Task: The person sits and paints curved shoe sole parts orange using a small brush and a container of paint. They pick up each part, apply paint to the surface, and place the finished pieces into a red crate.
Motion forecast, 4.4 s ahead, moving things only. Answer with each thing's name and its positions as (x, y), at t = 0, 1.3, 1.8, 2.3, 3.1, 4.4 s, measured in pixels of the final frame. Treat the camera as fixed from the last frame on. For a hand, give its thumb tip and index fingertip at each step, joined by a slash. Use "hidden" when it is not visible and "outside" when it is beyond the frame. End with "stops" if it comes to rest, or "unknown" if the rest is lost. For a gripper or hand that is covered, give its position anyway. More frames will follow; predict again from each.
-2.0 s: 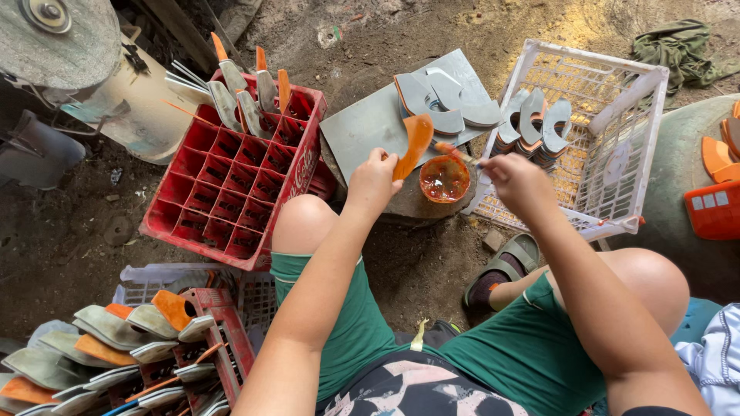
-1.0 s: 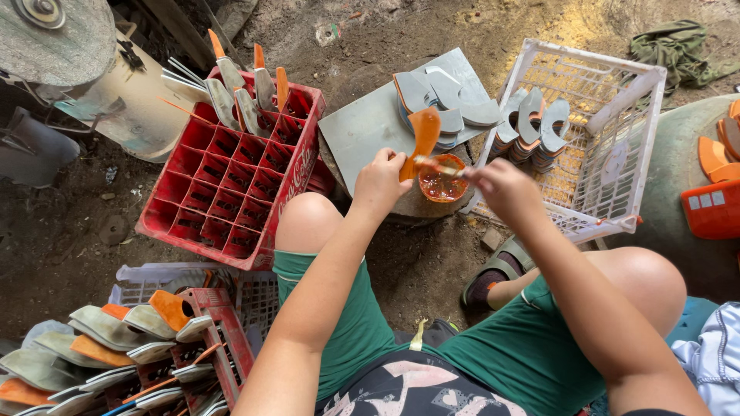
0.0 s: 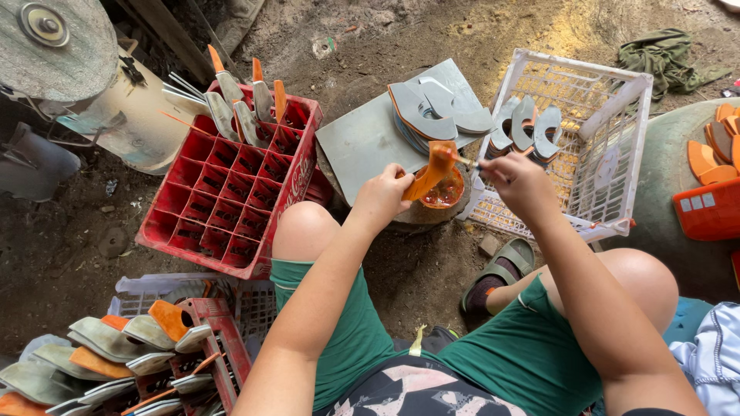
curved orange sole part: (434, 172) (439, 179) (433, 168) (438, 166) (407, 142) (419, 172)
small blue-handled brush: (469, 163) (471, 155) (474, 150) (488, 136) (451, 182) (462, 160)
left hand: (406, 205)/(410, 180) (401, 204)/(408, 186) (403, 200)/(408, 175) (404, 201)/(410, 173) (411, 178)/(405, 154) (403, 176)/(429, 175)
right hand: (488, 169)/(488, 162) (488, 169)/(488, 159) (494, 167)/(494, 156) (502, 156)/(503, 146) (468, 185)/(468, 180) (475, 174)/(475, 168)

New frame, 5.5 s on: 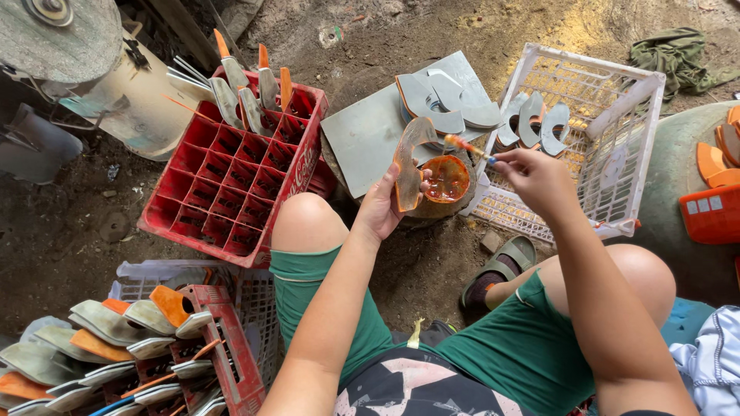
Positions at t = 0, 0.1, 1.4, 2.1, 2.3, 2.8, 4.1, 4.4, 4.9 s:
curved orange sole part: (406, 161) (412, 161) (431, 167) (424, 165) (421, 166) (419, 166) (420, 175) stops
small blue-handled brush: (476, 151) (480, 148) (470, 148) (480, 137) (478, 137) (483, 138) (452, 175) (484, 157) (482, 152)
left hand: (392, 164)/(416, 163) (398, 166)/(422, 163) (420, 177)/(440, 172) (413, 173)/(434, 169) (410, 174)/(432, 171) (405, 174)/(429, 171) (405, 174)/(432, 173) stops
right hand: (498, 169)/(495, 161) (497, 169)/(493, 152) (477, 166)/(475, 152) (489, 160)/(485, 149) (488, 163)/(484, 154) (497, 158)/(492, 148) (483, 185)/(472, 172) (508, 170)/(503, 155) (502, 168)/(499, 154)

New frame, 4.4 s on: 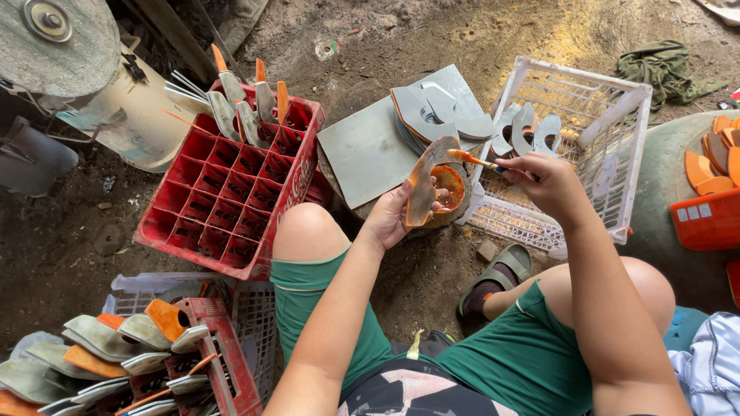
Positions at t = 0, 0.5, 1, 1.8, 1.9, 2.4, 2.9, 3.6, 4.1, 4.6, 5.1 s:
curved orange sole part: (421, 180) (423, 181) (421, 179) (408, 162) (406, 163) (408, 166) (368, 130) (249, 117) (270, 75) (249, 94) (259, 106)
small blue-handled brush: (481, 163) (478, 158) (471, 161) (460, 182) (469, 177) (467, 181) (444, 195) (385, 152) stops
left hand: (405, 180)/(430, 181) (407, 183)/(433, 183) (405, 180)/(431, 182) (391, 173)/(417, 168) (387, 174)/(415, 169) (392, 173)/(421, 177) (365, 181)/(352, 148) (226, 120)/(224, 112) (254, 117)/(258, 103) (262, 126)/(271, 121) (265, 130)/(257, 130)
right hand: (505, 175)/(500, 161) (499, 174)/(496, 160) (489, 175)/(485, 164) (481, 195)/(476, 185) (487, 191)/(482, 179) (490, 189)/(481, 179) (465, 187)/(482, 182) (444, 149)/(455, 142) (261, 57)/(269, 50) (243, 82)/(244, 77) (255, 88)/(258, 90)

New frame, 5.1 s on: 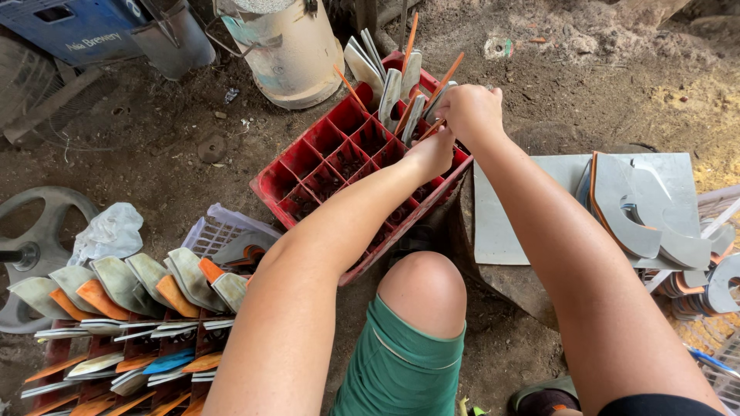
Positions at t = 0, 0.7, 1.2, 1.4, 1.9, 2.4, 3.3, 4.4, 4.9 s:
curved orange sole part: (432, 129) (435, 137) (425, 156) stops
curved gray sole part: (615, 213) (615, 213) (615, 213) (590, 199) (610, 194) (597, 183) (494, 181) (656, 294) (673, 316)
curved orange sole part: hidden hidden hidden hidden hidden hidden (531, 246) (623, 344) (623, 344)
left hand: (422, 154)/(414, 148) (410, 183)/(414, 161) (539, 220)/(544, 193) (579, 248)/(583, 225) (569, 238)/(574, 228) (549, 217)/(555, 207) (493, 199)/(489, 199) (622, 331)/(672, 314) (627, 351)/(647, 315)
right hand: (441, 112)/(443, 114) (461, 110)/(468, 108) (595, 236)/(623, 224) (576, 241)/(606, 228) (601, 230)/(621, 215) (606, 212)/(602, 216) (520, 236)/(541, 223) (726, 273)/(667, 256) outside/(714, 290)

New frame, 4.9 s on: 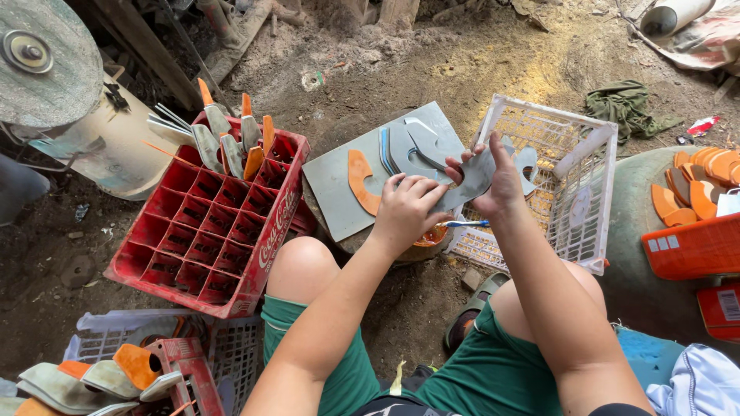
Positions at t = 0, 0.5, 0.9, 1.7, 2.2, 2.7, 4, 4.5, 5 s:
small blue-handled brush: (460, 223) (460, 223) (447, 216) (438, 219) (473, 192) (464, 181) (438, 184) (454, 171) (439, 188)
curved gray sole part: (471, 183) (442, 169) (419, 172) (414, 174) (406, 165) (421, 167) (426, 175) (416, 169) (408, 163)
left hand: (451, 218)/(445, 186) (424, 208)/(416, 187) (405, 210)/(397, 190) (404, 213)/(394, 195) (392, 204)/(389, 182) (403, 204)/(405, 181) (401, 209)/(405, 187) (396, 204)/(396, 183) (392, 202)/(390, 182)
right hand: (500, 134)/(480, 152) (469, 156)/(463, 166) (464, 224)/(466, 215) (453, 225)/(450, 217) (489, 208)/(488, 196) (474, 206)/(477, 194) (457, 188)/(459, 184) (461, 191)/(466, 189) (456, 199)/(458, 195)

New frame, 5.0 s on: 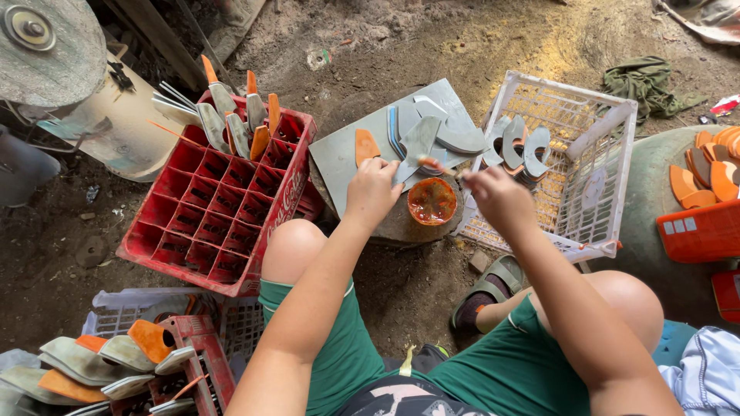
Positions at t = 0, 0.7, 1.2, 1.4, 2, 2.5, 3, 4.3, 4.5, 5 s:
small blue-handled brush: (449, 171) (467, 159) (462, 158) (451, 167) (466, 174) (446, 206) (470, 180) (463, 174) (446, 189) (451, 185)
curved gray sole part: (416, 147) (430, 157) (433, 169) (434, 165) (419, 145) (397, 173) (399, 185) (412, 184) (404, 182) (412, 189)
left hand: (401, 187)/(398, 166) (404, 193)/(408, 171) (407, 197)/(412, 178) (407, 195)/(411, 176) (405, 186)/(398, 163) (407, 206)/(398, 191) (384, 197)/(402, 192) (393, 198)/(416, 195) (388, 194)/(411, 191) (394, 199)/(419, 196)
right hand: (466, 183)/(468, 179) (485, 169)/(487, 162) (468, 178)/(469, 172) (469, 177)/(470, 171) (481, 185)/(483, 182) (457, 215)/(461, 214) (485, 195)/(484, 181) (464, 195)/(462, 185) (461, 198)/(461, 187) (466, 192)/(466, 186)

